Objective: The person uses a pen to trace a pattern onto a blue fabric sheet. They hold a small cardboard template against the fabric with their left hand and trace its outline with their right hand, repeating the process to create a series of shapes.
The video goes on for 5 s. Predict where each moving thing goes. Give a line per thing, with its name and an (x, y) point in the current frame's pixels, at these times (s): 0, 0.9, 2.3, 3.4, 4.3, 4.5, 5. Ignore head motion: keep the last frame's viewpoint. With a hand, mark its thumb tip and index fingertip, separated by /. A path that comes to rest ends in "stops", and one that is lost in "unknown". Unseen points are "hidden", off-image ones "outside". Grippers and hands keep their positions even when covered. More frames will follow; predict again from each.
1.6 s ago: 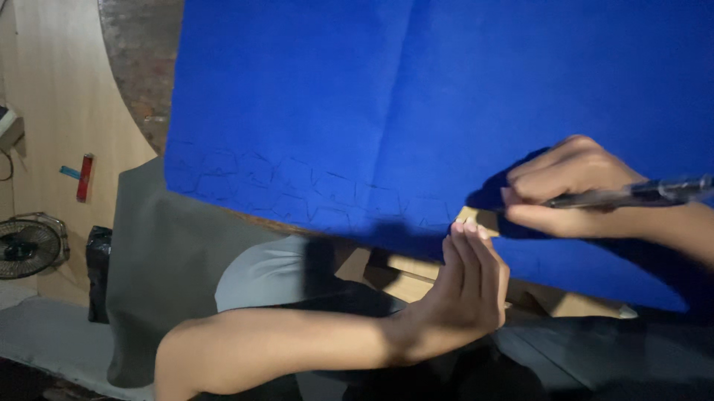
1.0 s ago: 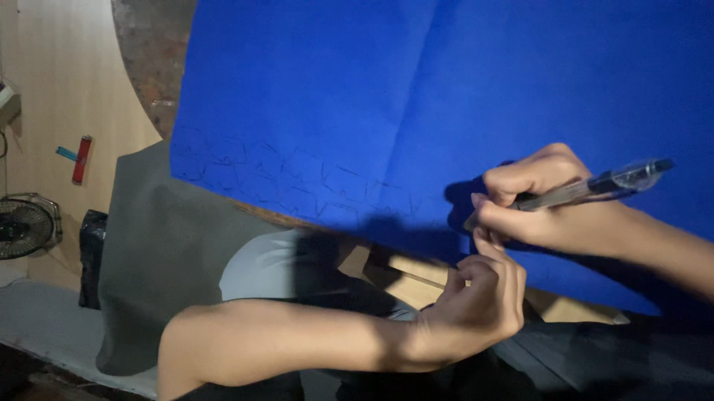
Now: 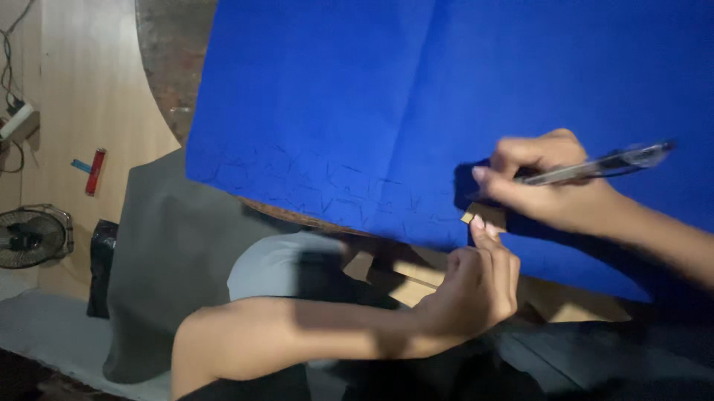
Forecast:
clear and black pen: (578, 172) (615, 236) (581, 242) (669, 221) (615, 195) (608, 199) (592, 219)
small notched cardboard template: (484, 217) (538, 175) (556, 173) (551, 177) (540, 156) stops
left hand: (493, 237)/(486, 231) (428, 234)/(433, 131) (455, 254)/(487, 137) (445, 254)/(480, 139) (443, 248)/(476, 141) (445, 248)/(475, 141) (459, 225)/(475, 140)
right hand: (474, 178)/(511, 196) (559, 211)/(551, 199) (489, 230)/(525, 237) (578, 227)/(573, 208) (502, 214)/(539, 206) (497, 197)/(543, 219) (490, 204)/(536, 219)

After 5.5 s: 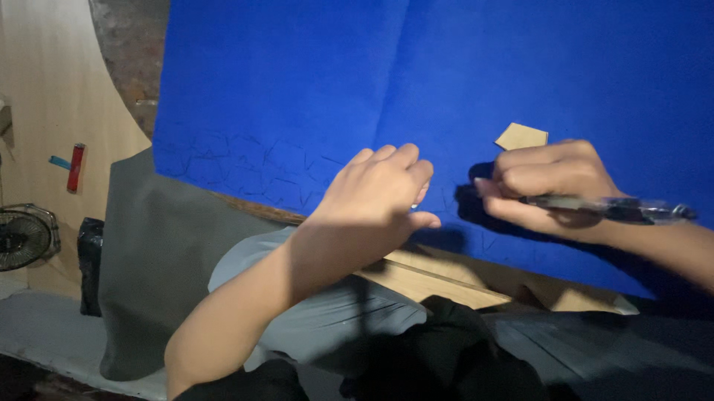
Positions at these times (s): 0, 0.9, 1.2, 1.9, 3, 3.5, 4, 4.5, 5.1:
clear and black pen: (586, 205) (602, 206) (607, 214) (624, 220) (591, 246) (592, 213) (595, 237) (592, 244) (621, 230)
small notched cardboard template: (522, 138) (522, 138) (522, 138) (522, 138) (522, 138) (522, 138) (522, 138) (522, 138) (515, 165)
left hand: (436, 227)/(414, 201) (425, 236)/(473, 151) (430, 243)/(473, 152) (439, 245)/(475, 152) (440, 209)/(473, 141) (433, 212)/(467, 130) (433, 214)/(464, 129) (432, 214)/(464, 129) (426, 216)/(456, 141)
right hand: (475, 193)/(533, 205) (501, 194)/(549, 213) (506, 199)/(570, 209) (518, 198)/(577, 227) (485, 224)/(529, 237) (493, 203)/(547, 225) (490, 223)/(527, 233) (485, 219)/(537, 237) (560, 224)/(535, 201)

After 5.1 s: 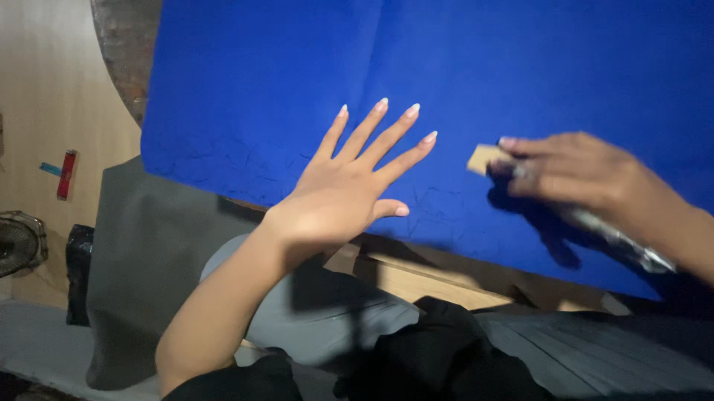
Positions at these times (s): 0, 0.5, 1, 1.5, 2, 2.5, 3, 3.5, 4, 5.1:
clear and black pen: (591, 222) (589, 262) (571, 262) (565, 261) (565, 263) (558, 258) (605, 181) (555, 171) (549, 176) (595, 159)
small notched cardboard template: (490, 160) (490, 213) (488, 211) (488, 212) (491, 214) (489, 210) (491, 213) (487, 217) hidden (498, 212)
left hand: (407, 212)/(433, 138) (446, 221)/(448, 171) (481, 239)/(488, 216) (490, 205)/(508, 137) (493, 220)/(539, 99) (477, 256)/(496, 218) (471, 255)/(489, 222) (469, 252)/(485, 222) (470, 250)/(483, 224) (483, 235)/(483, 214)
right hand: (536, 218)/(510, 195) (540, 246)/(517, 241) (538, 247)/(515, 238) (538, 245)/(516, 239) (537, 247)/(513, 242) (538, 244)/(517, 239) (537, 172)/(510, 168) (461, 200)/(510, 219) (455, 200)/(507, 213) (488, 178)/(552, 187)

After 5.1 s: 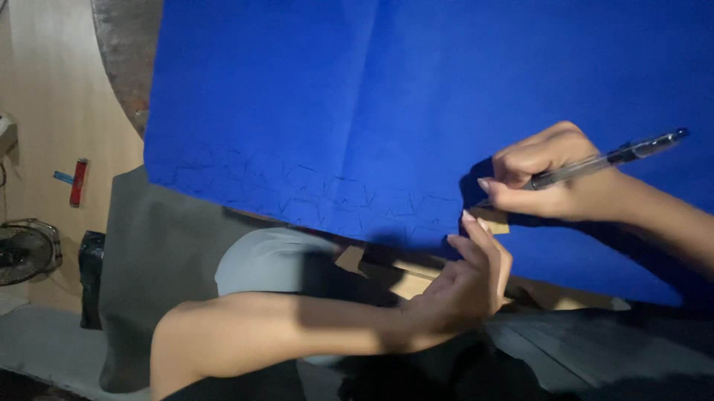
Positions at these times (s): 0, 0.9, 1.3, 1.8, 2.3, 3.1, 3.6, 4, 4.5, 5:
clear and black pen: (582, 168) (614, 200) (644, 250) (590, 295) (588, 297) (598, 296) (629, 233) (630, 247) (628, 253) (638, 259)
left hand: (474, 244)/(475, 222) (472, 226)/(475, 222) (475, 233)/(478, 222) (489, 217)/(517, 111) (481, 224)/(519, 100) (487, 226)/(517, 99) (478, 219)/(522, 105) (475, 218)/(522, 107) (472, 217)/(523, 111) (475, 220)/(519, 112)
right hand: (477, 188)/(541, 197) (498, 203)/(558, 214) (553, 244)/(513, 226) (511, 297)/(514, 253) (504, 284)/(513, 253) (503, 277)/(512, 254) (527, 194)/(588, 228) (527, 205)/(579, 234) (529, 209)/(577, 239) (524, 221)/(589, 252)

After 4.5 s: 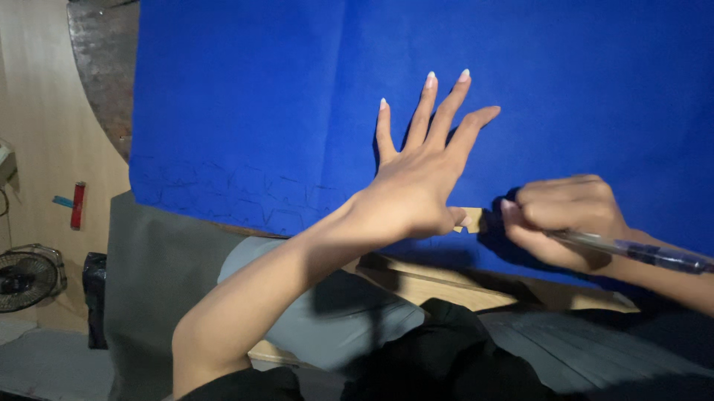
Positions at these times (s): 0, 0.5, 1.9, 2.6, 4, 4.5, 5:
clear and black pen: (599, 244) (608, 250) (592, 250) (560, 270) (558, 273) (618, 188) (564, 220)
small notched cardboard template: (467, 219) (470, 219) (471, 218) (471, 216) (472, 218) (470, 191) (451, 154)
left hand: (455, 217)/(495, 111) (458, 220)/(491, 112) (453, 214)/(494, 110) (484, 220)/(493, 115) (465, 215)/(490, 120) (457, 195)/(479, 112) (419, 154)/(480, 113)
right hand: (503, 207)/(552, 233) (499, 219)/(563, 246) (505, 212)/(567, 242) (474, 227)/(527, 249) (478, 223)/(526, 252) (583, 141)/(604, 168) (478, 255)/(503, 237)

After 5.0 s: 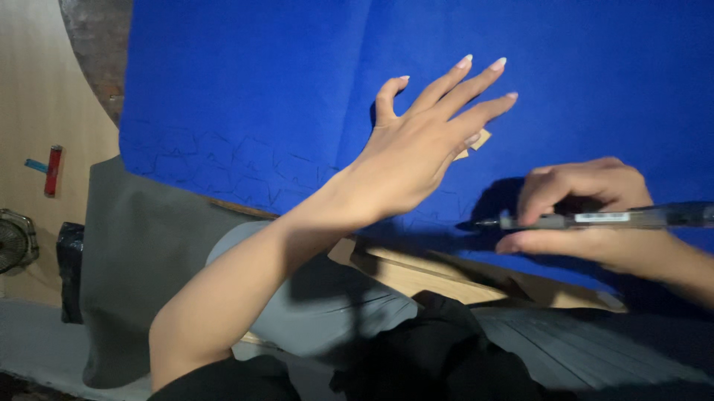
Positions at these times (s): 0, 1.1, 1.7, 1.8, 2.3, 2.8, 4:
clear and black pen: (597, 219) (574, 210) (580, 210) (583, 213) (591, 212) (584, 215) (589, 192)
left hand: (439, 140)/(512, 100) (435, 245)/(496, 97) (440, 248)/(497, 97) (438, 246)/(497, 99) (435, 246)/(497, 100) (437, 244)/(496, 98) (423, 232)/(406, 189)
right hand: (498, 251)/(528, 234) (465, 208)/(534, 213) (474, 202)/(544, 215) (471, 207)/(537, 217) (481, 212)/(538, 216) (474, 205)/(545, 212) (508, 186)/(546, 200)

